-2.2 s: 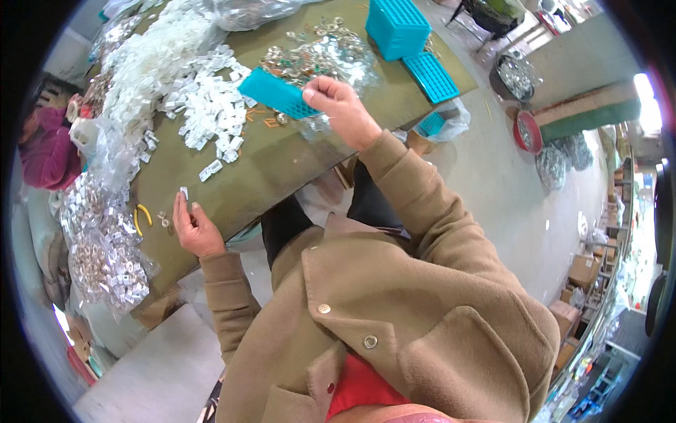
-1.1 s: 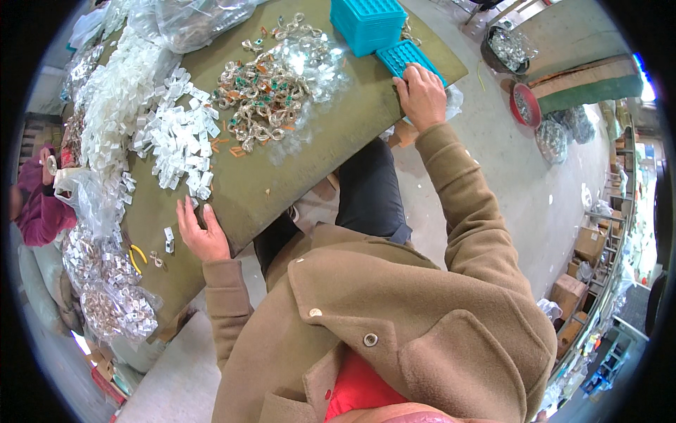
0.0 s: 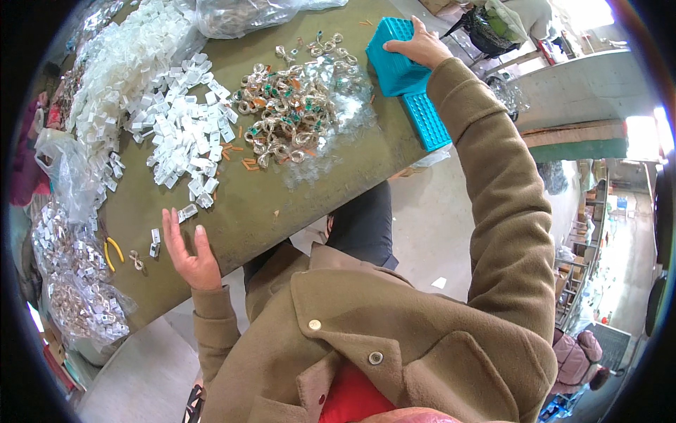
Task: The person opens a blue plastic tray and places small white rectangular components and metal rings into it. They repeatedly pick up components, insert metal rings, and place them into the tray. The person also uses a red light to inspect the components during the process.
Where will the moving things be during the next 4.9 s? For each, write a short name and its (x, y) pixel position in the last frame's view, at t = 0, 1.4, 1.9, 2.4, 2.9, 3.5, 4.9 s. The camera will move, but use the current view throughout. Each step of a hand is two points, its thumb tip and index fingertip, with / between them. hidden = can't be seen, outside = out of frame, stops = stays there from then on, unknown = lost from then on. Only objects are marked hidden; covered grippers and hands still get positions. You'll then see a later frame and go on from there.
stack of blue button-cell trays: (395, 49) (404, 41) (411, 36) (401, 43) (395, 45) (400, 43) (401, 143)
blue plastic cover tray: (400, 39) (409, 35) (417, 28) (407, 36) (399, 35) (403, 33) (408, 143)
left hand: (194, 228)/(172, 209) (383, 29)/(390, 32) (423, 29)/(421, 35) (369, 10)/(370, 18) (368, 37)/(376, 41) (374, 29)/(382, 31) (395, 128)/(381, 107)
right hand: (386, 47)/(418, 17) (398, 39)/(422, 20) (409, 43)/(423, 21) (394, 42)/(420, 21) (385, 46)/(412, 18) (389, 42)/(415, 17) (427, 141)/(409, 117)

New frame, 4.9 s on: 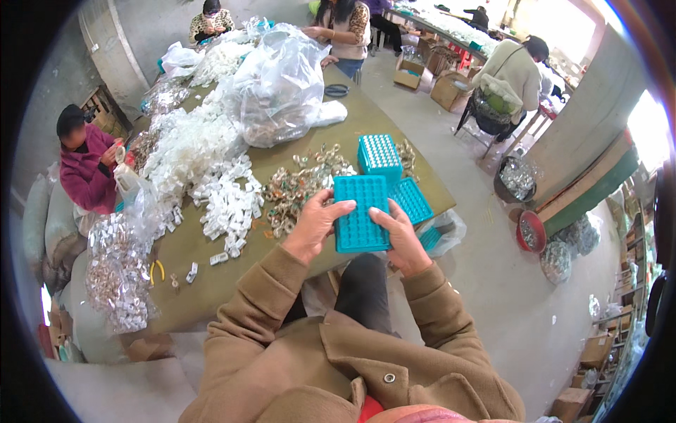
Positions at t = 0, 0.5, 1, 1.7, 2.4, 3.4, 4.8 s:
stack of blue button-cell trays: (361, 215) (290, 278) (280, 291) (294, 296) (296, 299) (292, 293) (254, 251)
blue plastic cover tray: (361, 213) (290, 283) (274, 292) (292, 298) (297, 301) (292, 294) (242, 255)
left hand: (351, 203)/(348, 192) (255, 257)/(261, 244) (257, 273)/(257, 251) (270, 276)/(271, 258) (273, 282)/(272, 265) (263, 277)/(265, 258) (237, 293)/(242, 287)
right hand: (374, 209)/(369, 197) (310, 263)/(292, 258) (304, 273)/(278, 273) (319, 276)/(285, 277) (319, 281)/(284, 282) (310, 273)/(291, 269) (263, 254)/(246, 248)

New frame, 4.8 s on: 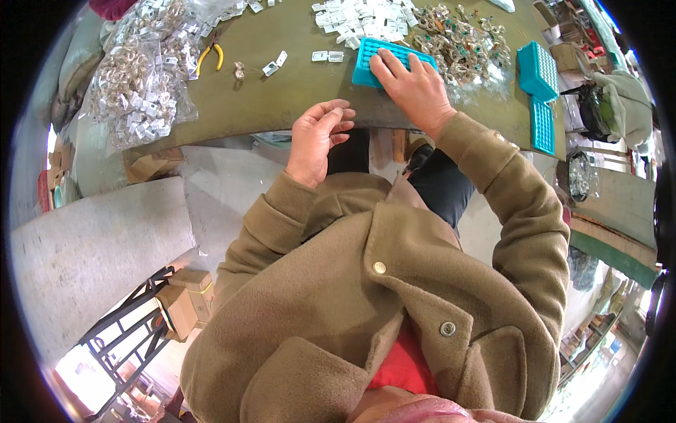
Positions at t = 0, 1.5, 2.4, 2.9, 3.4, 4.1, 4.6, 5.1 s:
blue plastic cover tray: (396, 62) (472, 36) (535, 64) (535, 60) (544, 70) stops
white battery case with coiled light wire: (275, 65) (275, 65) (275, 65) (282, 63) (284, 60) (306, 70) (321, 84) (363, 111)
left hand: (338, 110)/(344, 104) (293, 76)/(286, 58) (281, 74)/(269, 59) (280, 75)/(273, 61) (283, 65)/(282, 57) (294, 66)/(307, 62) (322, 95)/(329, 93) (365, 124)/(372, 118)
right hand: (394, 77)/(379, 59) (491, 40)/(479, 41) (534, 63)/(551, 57) (530, 57)/(550, 50) (454, 67)/(454, 46) (313, 83)/(316, 77) (335, 91)/(341, 88) (370, 115)/(373, 115)

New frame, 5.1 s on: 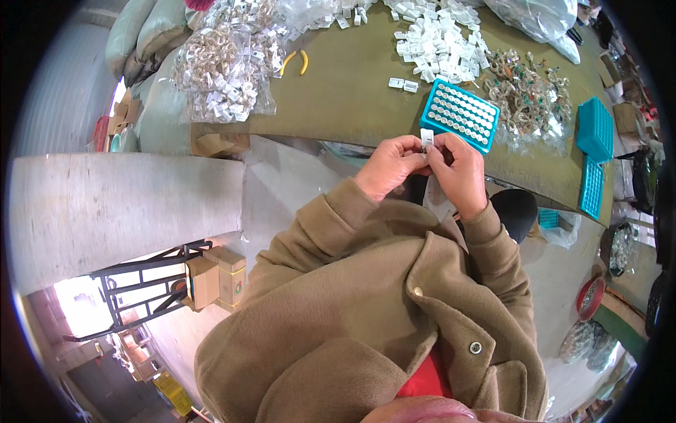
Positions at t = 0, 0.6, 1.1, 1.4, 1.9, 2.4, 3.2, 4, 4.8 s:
white battery case with coiled light wire: (427, 143) (436, 148) (444, 151) (448, 149) (455, 145) (454, 149) stops
left hand: (427, 155)/(434, 151) (428, 157)/(434, 152) (433, 156)/(439, 154) (438, 159)/(445, 154) (445, 154)/(451, 148) (446, 162)/(449, 149) (446, 165)/(452, 160) (442, 154)/(448, 152) (445, 161)/(450, 151)
right hand: (433, 147)/(436, 148) (502, 139)/(502, 135) (487, 144)/(489, 138) (491, 141)/(491, 132) (484, 142)/(485, 137) (454, 161)/(461, 156) (457, 170)/(455, 163) (478, 136)/(478, 132) (459, 161)/(455, 156)

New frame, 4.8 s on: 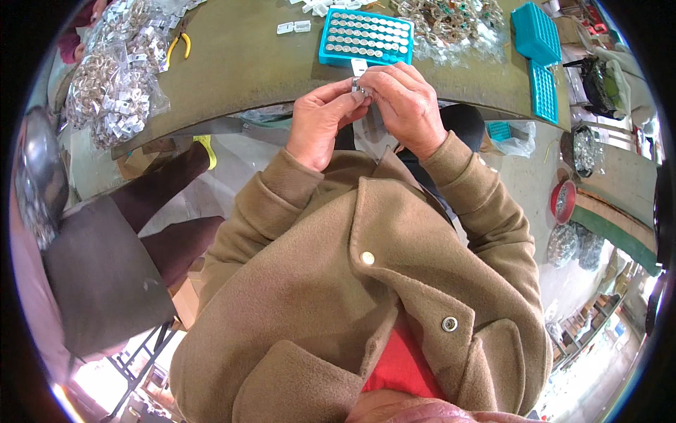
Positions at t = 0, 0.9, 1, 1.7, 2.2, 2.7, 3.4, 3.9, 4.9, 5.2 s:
white battery case with coiled light wire: (359, 77) (373, 82) (367, 86) (372, 93) (396, 110) (395, 106) (393, 96) (386, 98) (384, 75) (388, 77)
left hand: (358, 93)/(363, 81) (353, 93)/(366, 89) (350, 92)/(365, 91) (352, 84)/(370, 93) (388, 103)/(398, 113) (394, 106)/(404, 113) (381, 91)/(395, 100) (379, 92)/(389, 103) (389, 69)/(398, 76) (394, 68)/(397, 72)
right hand: (375, 88)/(368, 83) (372, 79)/(362, 84) (370, 81)/(354, 85) (374, 106)/(365, 77) (406, 117)/(411, 89) (419, 98)/(427, 79) (417, 96)/(416, 91) (400, 96)/(396, 91) (463, 28)/(470, 29) (473, 31)/(474, 31)

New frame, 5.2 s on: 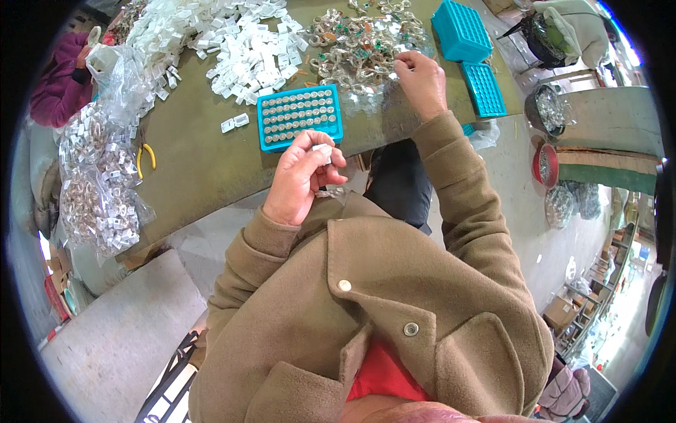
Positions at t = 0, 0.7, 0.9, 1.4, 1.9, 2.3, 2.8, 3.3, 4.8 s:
white battery case with coiled light wire: (323, 153) (279, 128) (276, 132) (271, 153) (266, 173) (249, 168) (229, 162) hidden hidden
white hinged battery case: (235, 123) (235, 123) (235, 123) (235, 123) (235, 123) (238, 120) (252, 152) (267, 145) (279, 134)
coiled light wire with green circuit board: (394, 70) (325, 89) (312, 136) (300, 151) (297, 150) (293, 169) (298, 163) (309, 173) (313, 176)
left hand: (325, 144)/(330, 145) (306, 112)/(312, 92) (304, 116)/(306, 109) (295, 138)/(295, 136) (293, 161)/(292, 159) (236, 124)/(232, 112) (252, 156)/(252, 146) (267, 153)/(270, 141) (277, 148)/(278, 137)
right hand: (396, 61)/(398, 58) (341, 88)/(332, 75) (324, 112)/(314, 97) (314, 125)/(315, 115) (303, 140)/(304, 136) (295, 148)/(298, 146) (276, 139)/(278, 135) (288, 143)/(289, 147) (290, 152)/(290, 148)

